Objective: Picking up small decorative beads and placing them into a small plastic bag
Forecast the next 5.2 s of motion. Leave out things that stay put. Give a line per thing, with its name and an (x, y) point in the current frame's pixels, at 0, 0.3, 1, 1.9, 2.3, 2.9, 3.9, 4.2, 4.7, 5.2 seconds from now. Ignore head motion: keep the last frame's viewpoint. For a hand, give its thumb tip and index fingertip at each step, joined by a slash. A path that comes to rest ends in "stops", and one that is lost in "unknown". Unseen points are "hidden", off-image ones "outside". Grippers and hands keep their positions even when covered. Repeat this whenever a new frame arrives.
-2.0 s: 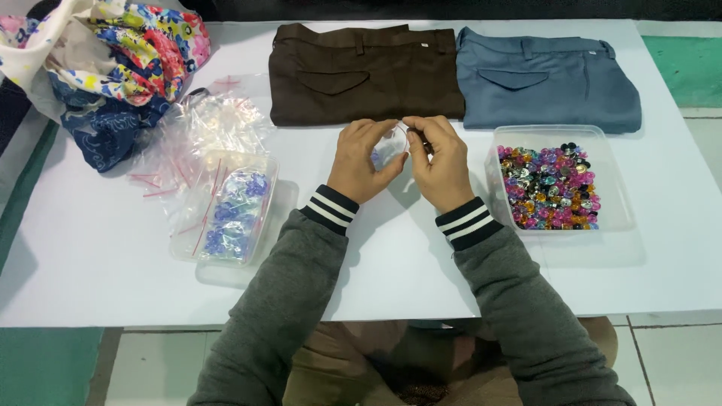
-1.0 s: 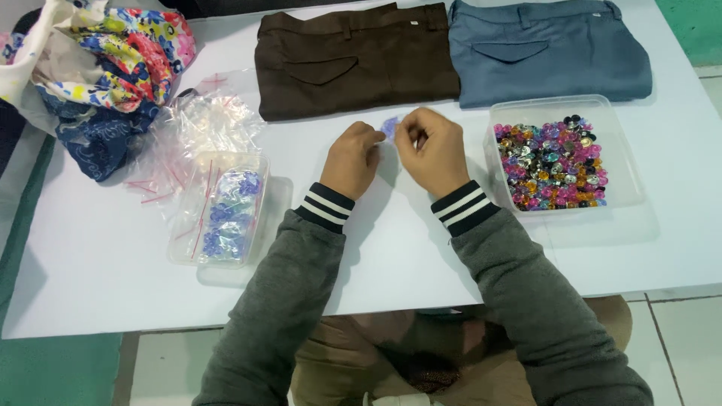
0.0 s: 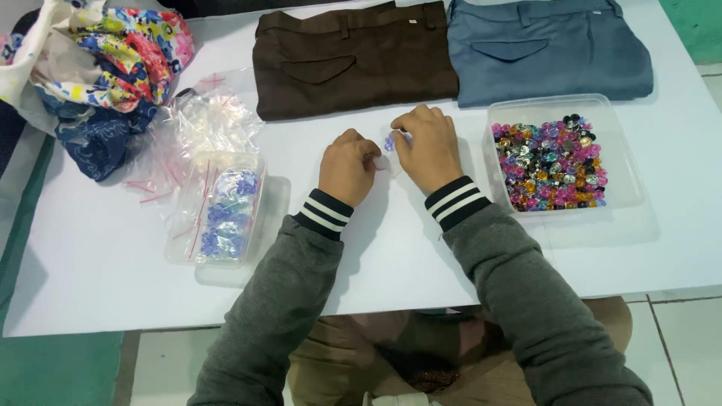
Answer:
small zip bag of blue beads: (386, 149) (380, 141) (378, 139) (371, 124) (382, 135) (380, 130) (232, 188) (229, 192) (231, 186) (231, 186)
left hand: (366, 162)/(375, 156) (362, 151)/(362, 142) (360, 151)/(357, 143) (374, 151)/(366, 142) (375, 139)/(374, 135) (361, 126)/(359, 125) (207, 201)/(200, 204) (195, 207)/(195, 205) (290, 213)/(279, 209) (384, 190)/(375, 176)
right hand: (397, 135)/(394, 131) (393, 146)/(392, 144) (392, 141)/(383, 122) (386, 142)/(385, 139) (385, 131)/(388, 136) (381, 138)/(382, 138) (234, 199)/(231, 179) (238, 204)/(241, 196) (297, 139)/(299, 121) (407, 219)/(397, 179)

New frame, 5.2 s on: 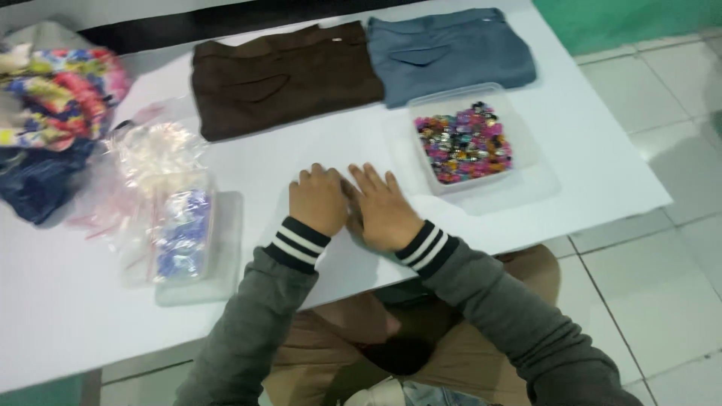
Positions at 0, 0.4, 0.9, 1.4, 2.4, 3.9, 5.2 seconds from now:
left hand: (339, 198)/(329, 186) (453, 153)/(463, 148) (424, 141)/(438, 123) (442, 158)/(450, 153) (433, 158)/(450, 136) (445, 148)/(443, 145) (379, 136)/(385, 128)
right hand: (361, 220)/(349, 186) (478, 188)/(471, 184) (487, 134)/(470, 129) (464, 149)/(452, 142) (473, 145)/(465, 138) (467, 147)/(460, 138) (395, 148)/(396, 135)

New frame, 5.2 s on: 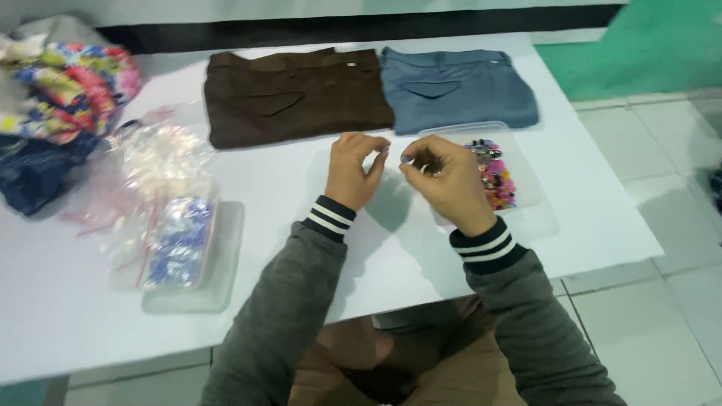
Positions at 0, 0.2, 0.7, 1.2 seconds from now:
small blue bead: (385, 150) (335, 159) (318, 162) (320, 159)
small blue bead: (405, 160) (353, 163) (326, 157) (326, 158)
left hand: (384, 153)/(390, 146) (331, 164)/(337, 156) (317, 167)/(323, 157) (315, 163)/(317, 154)
right hand: (401, 166)/(403, 154) (355, 169)/(353, 158) (334, 158)/(331, 156) (332, 159)/(323, 148)

